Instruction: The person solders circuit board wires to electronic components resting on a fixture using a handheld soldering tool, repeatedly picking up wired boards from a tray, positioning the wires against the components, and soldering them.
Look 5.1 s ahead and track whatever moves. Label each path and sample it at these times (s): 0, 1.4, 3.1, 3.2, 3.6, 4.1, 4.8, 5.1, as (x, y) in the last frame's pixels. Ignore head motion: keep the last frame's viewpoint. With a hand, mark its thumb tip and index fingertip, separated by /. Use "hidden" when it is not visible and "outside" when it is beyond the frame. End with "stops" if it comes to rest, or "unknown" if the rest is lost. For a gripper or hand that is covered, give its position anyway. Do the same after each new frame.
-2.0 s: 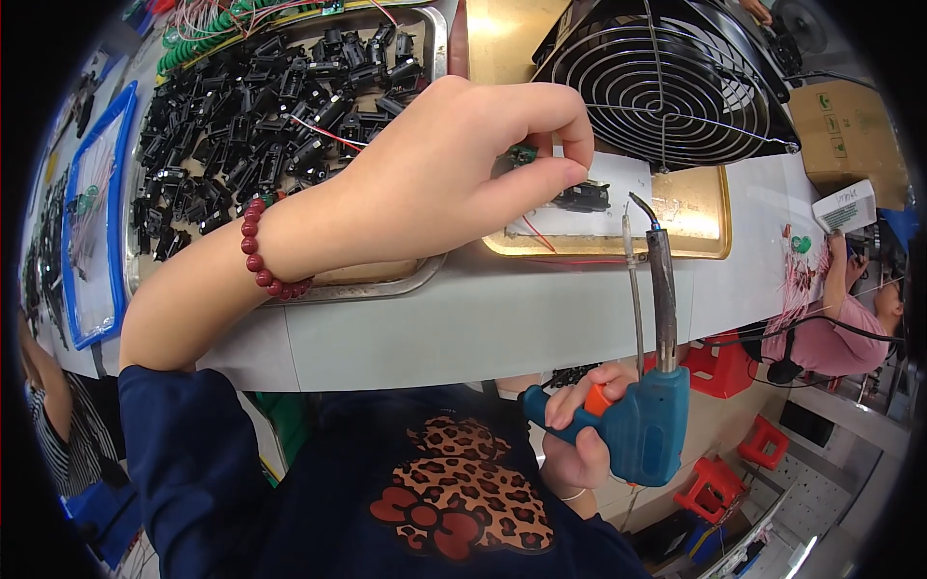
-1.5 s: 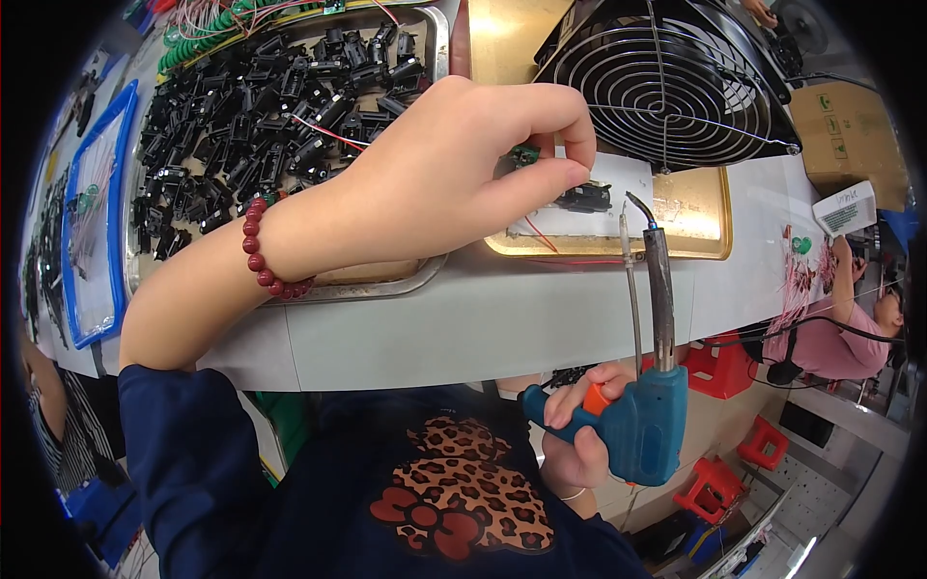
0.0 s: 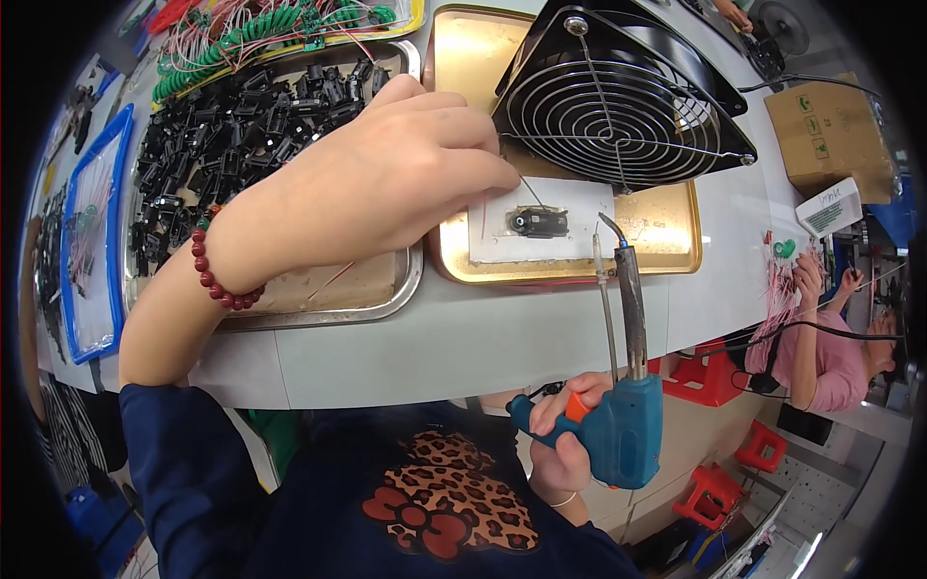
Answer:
teal soldering gun: (629, 402) (597, 415) (593, 416) (593, 416) (614, 440) (612, 435) (619, 435) (620, 428)
black plastic component: (539, 221) (539, 221) (539, 221) (539, 221) (539, 221) (539, 221) (539, 221) (502, 176)
round green circuit board with wires: hidden hidden hidden hidden hidden hidden (490, 147) (495, 111)
left hand: (461, 193)/(498, 182) (486, 201)/(486, 194) unknown
right hand: (559, 438)/(582, 393) (532, 430)/(539, 426) (523, 429)/(539, 421) (523, 429)/(538, 421) (536, 452)/(582, 401) (537, 448)/(580, 397) (549, 445)/(589, 401) (550, 440)/(588, 394)

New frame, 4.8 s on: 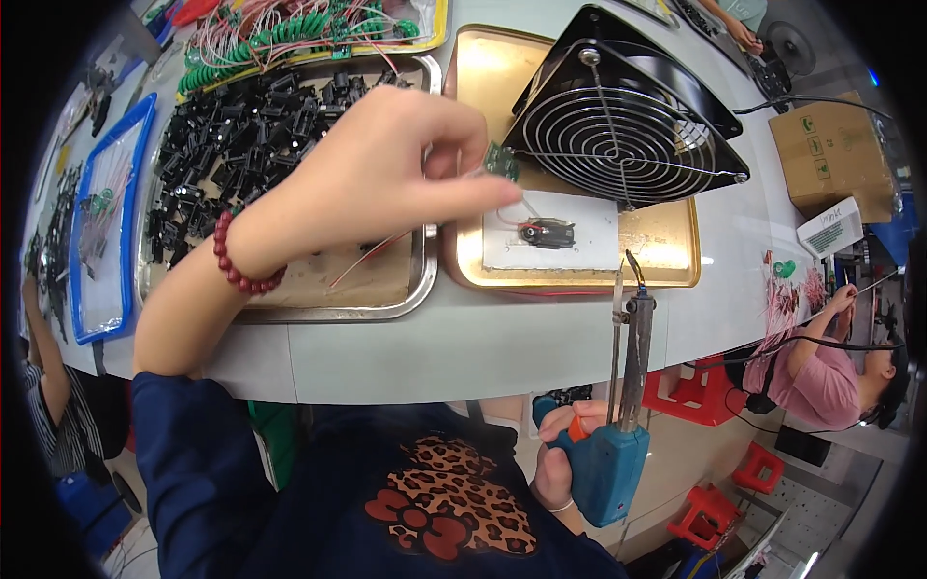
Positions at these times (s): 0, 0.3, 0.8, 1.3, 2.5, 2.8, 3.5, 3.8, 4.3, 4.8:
teal soldering gun: (616, 441) (616, 434) (632, 430) (632, 433) (623, 435) (624, 434) (622, 442) (622, 440) (621, 430) (625, 439)
black plastic component: (547, 232) (512, 187) (137, 112) (81, 206) hidden hidden hidden hidden hidden hidden
round green circuit board with wires: (500, 161) (507, 126) hidden (106, 198) stops
black plastic component: hidden hidden hidden hidden hidden (313, 248) (549, 235) (548, 229) stops
left hand: (495, 192)/(444, 175) (489, 152)/(460, 132) unknown
right hand: (547, 449)/(587, 408) (548, 444)/(586, 401) (574, 443)/(613, 391) (573, 439)/(611, 391) (570, 445)/(597, 408) (570, 445)/(597, 409) (563, 449)/(598, 408) (566, 445)/(600, 408) (562, 439)/(595, 398) (568, 441)/(601, 407)

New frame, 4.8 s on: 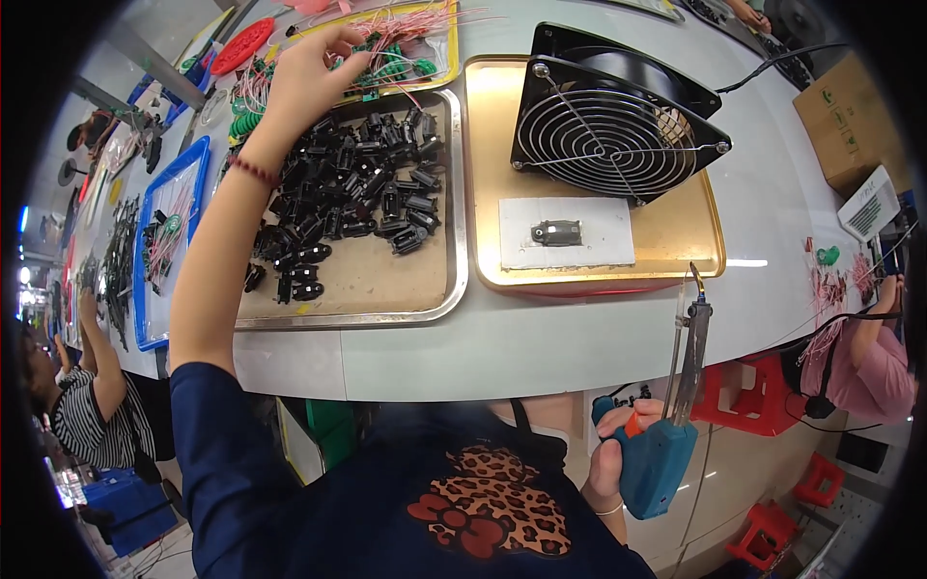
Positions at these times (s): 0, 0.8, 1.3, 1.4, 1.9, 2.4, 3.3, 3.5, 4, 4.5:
teal soldering gun: (663, 440) (650, 432) (649, 425) (648, 425) (644, 424) (647, 428) (649, 423) (649, 419) stops
round green circuit board with wires: (424, 67) (418, 43) (414, 30) (405, 5) hidden hidden (327, 285) (332, 285) (319, 287) (316, 271)
round green circuit board with wires: hidden hidden hidden (403, 51) (398, 103) stops
left hand: (369, 55)/(362, 45) (435, 69)/(430, 62) (419, 37)/(419, 21) (415, 14)/(406, 7) outside (195, 21)/outside (361, 308)/(363, 286) (351, 296)/(346, 272) (332, 284)/(321, 274) (315, 279)/(309, 271)
right hand: (607, 441)/(641, 408) (595, 440)/(628, 406) (591, 431)/(623, 398) (591, 431)/(622, 398) (589, 430)/(619, 398) (596, 435)/(626, 402) (591, 430)/(624, 393) stops

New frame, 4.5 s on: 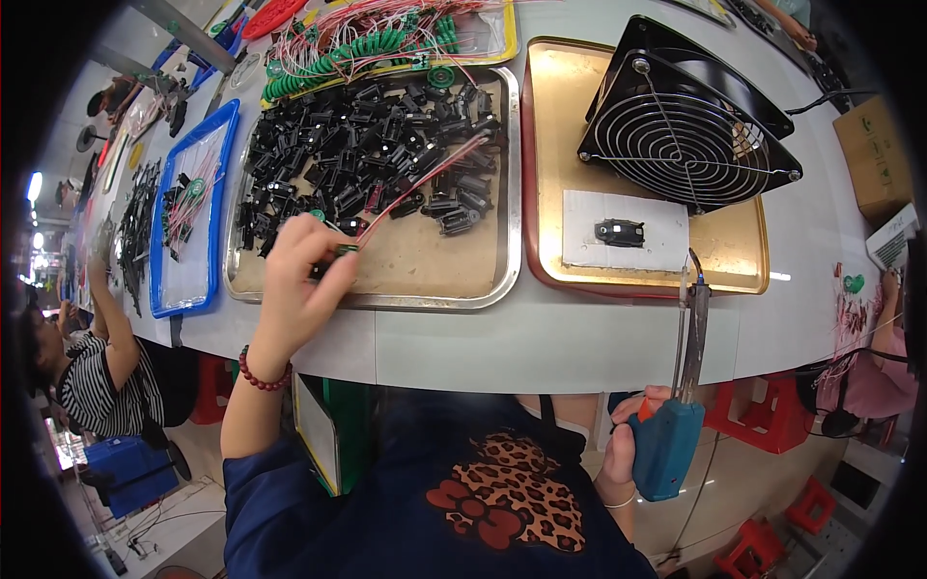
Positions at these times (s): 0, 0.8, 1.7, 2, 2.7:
teal soldering gun: (672, 421) (667, 436) (662, 427) (665, 427) (653, 432)
round green circuit board with wires: (346, 249) (553, 169) (582, 188) (578, 190) hidden
round green circuit board with wires: (314, 217) (492, 229) hidden hidden hidden
left hand: (344, 257)/(338, 249) (544, 189)/(552, 205) (580, 208)/(576, 211) (580, 213)/(576, 213) (587, 224)/(551, 225)
right hand: (616, 425)/(650, 391) (614, 434)/(644, 404) (611, 426)/(635, 397) (612, 425)/(636, 399) (593, 431)/(608, 419)

